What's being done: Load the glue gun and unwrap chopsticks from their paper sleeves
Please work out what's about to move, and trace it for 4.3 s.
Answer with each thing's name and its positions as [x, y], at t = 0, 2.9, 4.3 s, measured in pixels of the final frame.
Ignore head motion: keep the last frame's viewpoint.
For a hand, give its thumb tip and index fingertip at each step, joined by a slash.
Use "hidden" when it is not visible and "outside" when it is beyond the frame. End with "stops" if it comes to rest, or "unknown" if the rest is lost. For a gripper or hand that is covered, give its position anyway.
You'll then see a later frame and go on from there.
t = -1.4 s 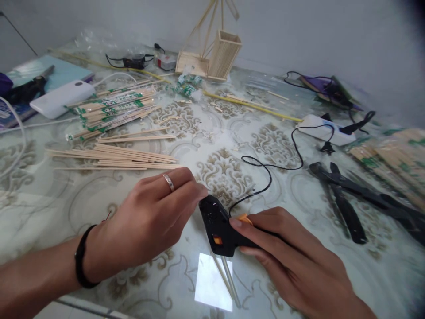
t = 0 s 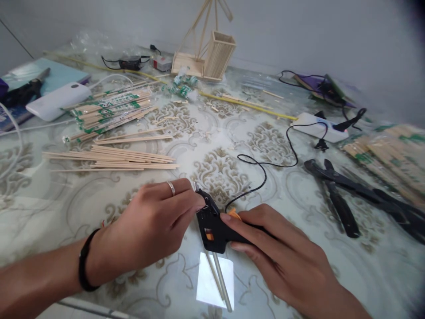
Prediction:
black hot glue gun: [214, 225] [211, 232] [226, 232]
left hand: [195, 200]/[202, 211] [187, 202]/[197, 218] [190, 192]/[195, 203]
right hand: [240, 239]/[221, 219] [237, 244]/[220, 227] [241, 237]/[239, 229]

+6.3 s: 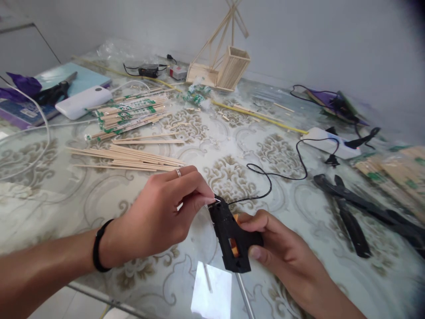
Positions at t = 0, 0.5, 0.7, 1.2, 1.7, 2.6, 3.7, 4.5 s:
black hot glue gun: [232, 236] [230, 239] [229, 241] [228, 238] [224, 233] [221, 232] [217, 235] [214, 243]
left hand: [202, 193]/[208, 206] [205, 188]/[211, 199] [205, 190]/[213, 203] [206, 195]/[215, 207] [205, 192]/[213, 203] [203, 194]/[212, 206] [198, 207]/[207, 221] [189, 206]/[200, 230]
right hand: [248, 241]/[244, 234] [249, 247]/[248, 236] [247, 247]/[247, 239] [244, 245]/[244, 237] [243, 240]/[242, 238] [241, 242]/[237, 236] [237, 246]/[231, 237] [234, 255]/[228, 244]

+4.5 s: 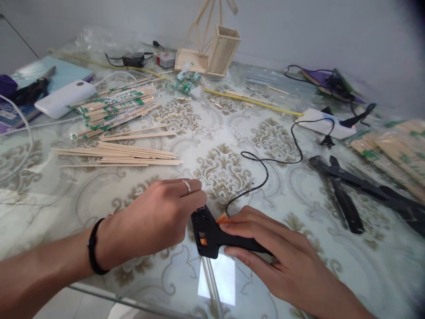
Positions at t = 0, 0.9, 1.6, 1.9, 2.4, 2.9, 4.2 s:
black hot glue gun: [209, 233] [208, 233] [209, 235] [210, 230] [213, 227] [213, 228] [215, 224]
left hand: [181, 198]/[193, 221] [186, 191]/[192, 207] [190, 196]/[198, 211] [188, 194]/[195, 207] [195, 197]/[201, 210] [192, 201]/[197, 214] [201, 199]/[203, 212]
right hand: [229, 243]/[222, 233] [232, 244]/[224, 232] [231, 243]/[224, 232] [235, 241]/[227, 230] [235, 238]/[228, 227] [235, 240]/[227, 229] [236, 235]/[229, 224]

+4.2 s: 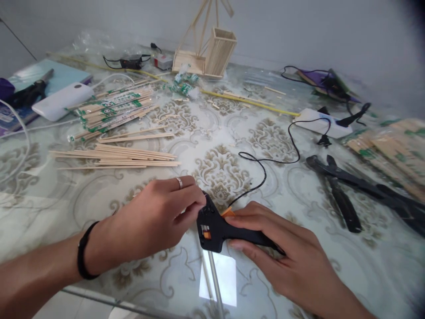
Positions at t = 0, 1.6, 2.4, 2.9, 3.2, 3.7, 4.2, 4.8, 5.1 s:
small thin wooden sliver: hidden hidden hidden hidden hidden hidden hidden [194, 188] [205, 189]
right hand: [234, 236]/[227, 225] [239, 242]/[232, 230] [238, 238]/[230, 229] [240, 238]/[231, 227] [240, 238]/[232, 228] [239, 238]/[228, 226] [238, 242]/[228, 230] [243, 238]/[235, 227] [240, 234]/[233, 223]

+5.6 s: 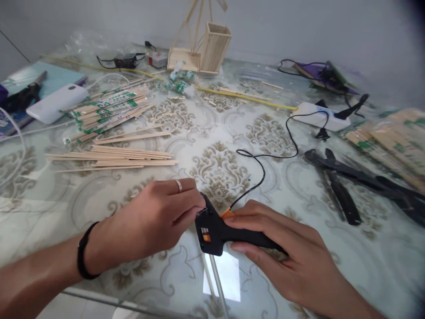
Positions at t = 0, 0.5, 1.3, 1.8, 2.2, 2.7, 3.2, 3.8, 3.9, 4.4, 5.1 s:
black hot glue gun: [212, 228] [214, 231] [215, 220] [212, 224] [212, 223] [213, 224] [213, 224] [214, 223] [215, 221] [216, 221] [213, 215]
left hand: [197, 203]/[200, 213] [191, 192]/[193, 206] [188, 197]/[194, 208] [186, 199]/[196, 210] [191, 199]/[196, 212] [193, 199]/[195, 211] [195, 199]/[195, 210] [194, 196]/[193, 209] [194, 196]/[193, 208] [196, 198]/[194, 211] [189, 186]/[192, 197]
right hand: [235, 239]/[226, 227] [237, 240]/[230, 227] [238, 233]/[230, 220] [236, 238]/[226, 225] [234, 236]/[225, 224] [237, 234]/[228, 223] [237, 234]/[228, 223] [237, 232]/[229, 221] [237, 233]/[230, 222] [237, 235]/[228, 223] [233, 225]/[228, 215]

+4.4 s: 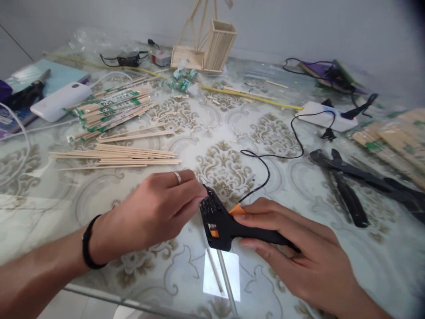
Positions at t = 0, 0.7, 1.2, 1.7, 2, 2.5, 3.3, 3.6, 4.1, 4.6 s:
black hot glue gun: [220, 222] [217, 216] [271, 192] [241, 201] [240, 207] [233, 210] [228, 212] [230, 210] stops
small thin wooden sliver: hidden hidden [190, 145] [203, 187] hidden hidden hidden hidden hidden hidden
left hand: [200, 198]/[199, 212] [193, 186]/[196, 197] [182, 146]/[180, 152] [188, 186]/[191, 195] [189, 188]/[193, 195] [190, 188]/[193, 197] [193, 190]/[195, 199] [192, 188]/[194, 197] [192, 191]/[195, 202] [191, 195]/[199, 208]
right hand: [242, 236]/[233, 224] [237, 226]/[232, 215] [303, 220]/[255, 188] [238, 208]/[221, 221] [234, 215]/[220, 227] [220, 222]/[216, 236] [212, 221]/[211, 237] [213, 220]/[210, 235] [214, 219]/[212, 234] [213, 218]/[209, 233]

